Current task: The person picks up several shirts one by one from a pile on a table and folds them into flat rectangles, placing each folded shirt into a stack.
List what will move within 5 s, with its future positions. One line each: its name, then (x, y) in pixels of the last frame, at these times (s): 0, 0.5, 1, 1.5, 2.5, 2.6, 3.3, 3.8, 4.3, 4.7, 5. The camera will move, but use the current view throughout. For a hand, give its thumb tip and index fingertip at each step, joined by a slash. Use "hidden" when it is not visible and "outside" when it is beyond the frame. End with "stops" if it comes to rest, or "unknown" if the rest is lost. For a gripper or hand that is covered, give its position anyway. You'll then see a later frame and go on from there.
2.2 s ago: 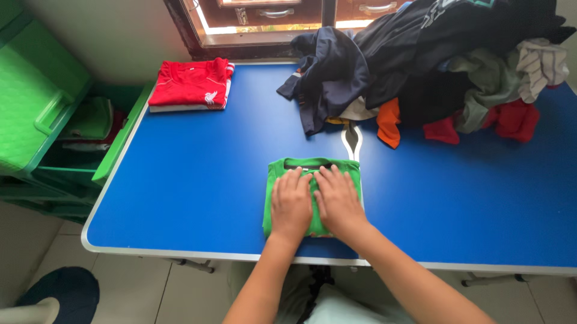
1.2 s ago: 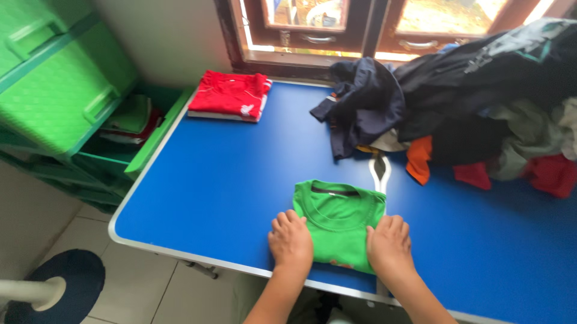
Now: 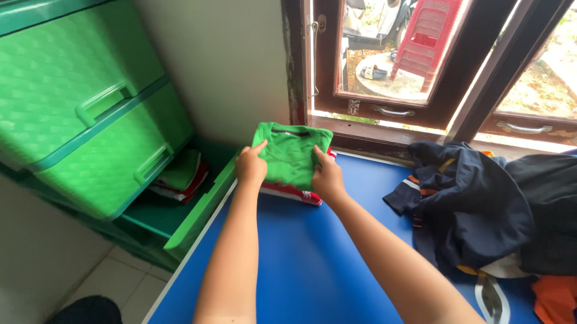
green T-shirt: (290, 157) (296, 166) (296, 179) stops
navy long-sleeved shirt with orange and white stripes: (469, 205) (469, 205) (469, 205) (466, 275) outside outside outside (458, 318) outside outside outside
left hand: (254, 162)/(266, 141) (267, 165)/(269, 151) (373, 188)/(377, 173) (429, 260)/(439, 225) outside outside (408, 307)/(412, 278) (400, 321)/(384, 306) outside (379, 323)/outside outside
right hand: (319, 167)/(316, 145) (319, 174)/(323, 156) (416, 194)/(450, 156) (472, 278)/(460, 258) outside outside outside outside outside outside outside

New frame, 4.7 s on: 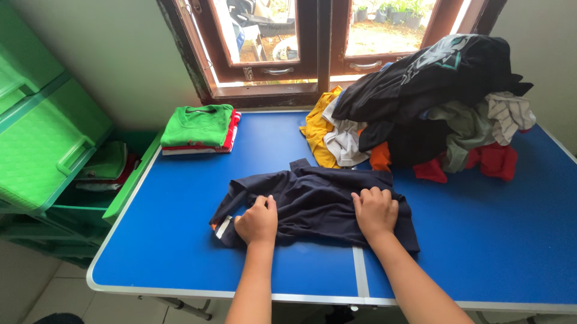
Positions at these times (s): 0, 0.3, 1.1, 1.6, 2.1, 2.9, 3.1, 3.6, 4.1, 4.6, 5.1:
navy long-sleeved shirt with orange and white stripes: (317, 205) (317, 207) (315, 209) (316, 211) (313, 206) (311, 203) (321, 183) (328, 172) (324, 184) stops
left hand: (268, 196)/(265, 202) (273, 197)/(270, 205) (260, 197)/(254, 187) (251, 194)/(241, 203) (240, 164)/(240, 159) (220, 138)/(218, 120) (240, 100)/(242, 71) (293, 194)/(291, 186) (303, 218)/(299, 207) (307, 228)/(307, 221) (303, 232)/(306, 229)
right hand: (352, 196)/(362, 201) (353, 196)/(364, 201) (359, 194)/(364, 195) (359, 196)/(365, 197) (359, 197)/(364, 196) (378, 183)/(379, 167) (377, 149)/(380, 135) (315, 224)/(306, 195) (312, 221)/(300, 199) stops

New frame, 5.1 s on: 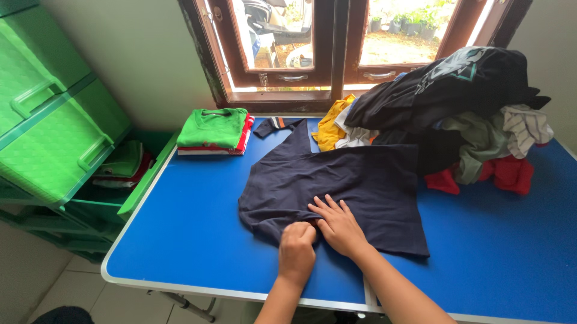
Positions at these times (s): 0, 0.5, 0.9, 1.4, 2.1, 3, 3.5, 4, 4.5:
navy long-sleeved shirt with orange and white stripes: (331, 191) (331, 191) (330, 192) (331, 191) (335, 194) (329, 203) stops
left hand: (310, 235)/(314, 233) (321, 237)/(318, 229) (314, 234)/(311, 234) (311, 236)/(310, 233) (268, 230)/(274, 220) (243, 227)/(230, 219) (245, 245)/(252, 233) (260, 257)/(257, 222) (253, 245)/(254, 233)
right hand: (320, 222)/(310, 206) (321, 220)/(311, 206) (321, 221)/(311, 203) (320, 221)/(311, 202) (313, 240)/(309, 201) (367, 240)/(383, 216) (317, 267)/(319, 258) (305, 222)/(297, 219) (348, 259)/(344, 240)

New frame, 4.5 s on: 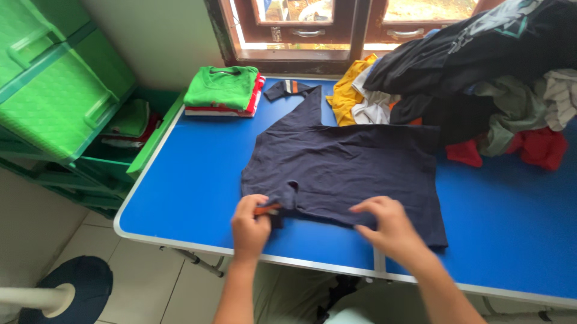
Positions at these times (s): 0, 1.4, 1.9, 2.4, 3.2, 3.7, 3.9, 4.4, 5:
left hand: (262, 211)/(263, 200) (264, 170)/(260, 160) (264, 150)/(258, 148) (297, 172)/(295, 167) (267, 186)/(274, 173) (266, 187)/(274, 176) (264, 187)/(274, 178) (267, 188)/(273, 182) (293, 206)/(295, 191)
right hand: (358, 229)/(355, 211) (426, 192)/(441, 172) (368, 182)/(367, 170) (345, 181)/(348, 165) (403, 199)/(394, 176) (413, 173)/(419, 168) (415, 177)/(426, 172) (419, 186)/(432, 172) (393, 214)/(395, 190)

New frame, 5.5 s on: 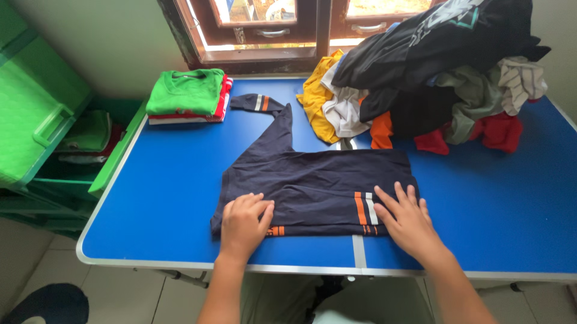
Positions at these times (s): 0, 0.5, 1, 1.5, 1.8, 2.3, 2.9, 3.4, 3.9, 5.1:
navy long-sleeved shirt with orange and white stripes: (316, 193) (313, 194) (313, 194) (313, 194) (313, 194) (316, 191) (314, 193) (309, 206) (306, 206) (314, 211)
left hand: (271, 207)/(269, 203) (286, 192)/(276, 174) (284, 176)/(275, 173) (276, 144)/(273, 147) (268, 114)/(264, 110) (277, 104)/(271, 111) (244, 98)/(248, 90) (224, 224)/(230, 206) (248, 233)/(252, 231) (266, 209)/(265, 203)
right hand: (377, 209)/(377, 189) (358, 196)/(363, 172) (367, 173)/(371, 160) (373, 167)/(374, 163) (374, 168)/(374, 164) (375, 169)/(376, 163) (381, 170)/(380, 164) (389, 185)/(387, 180) (399, 191)/(393, 181) (380, 185)/(380, 184)

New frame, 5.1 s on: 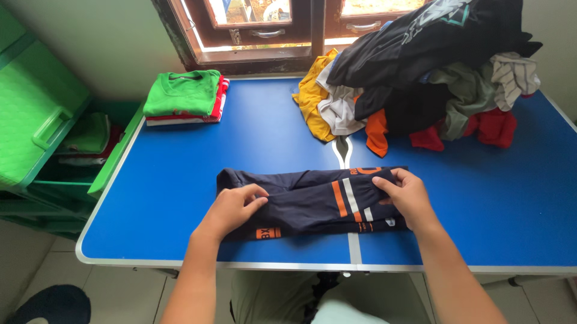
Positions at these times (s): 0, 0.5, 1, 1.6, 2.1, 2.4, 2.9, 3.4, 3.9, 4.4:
left hand: (265, 203)/(264, 198) (244, 185)/(242, 181) (235, 186)/(241, 176) (255, 185)/(243, 178) (249, 176)/(245, 176) (242, 171)/(238, 169) (241, 179)/(241, 174) (249, 188)/(245, 187) (247, 172)/(246, 172) (232, 172)/(226, 172)
right hand: (377, 178)/(377, 177) (399, 190)/(392, 185) (377, 188)/(384, 177) (390, 165)/(390, 159) (391, 187)/(387, 176) (395, 178)/(394, 169) (386, 181)/(383, 173) (389, 181)/(390, 173) (400, 168)/(400, 167) (402, 167)/(406, 168)

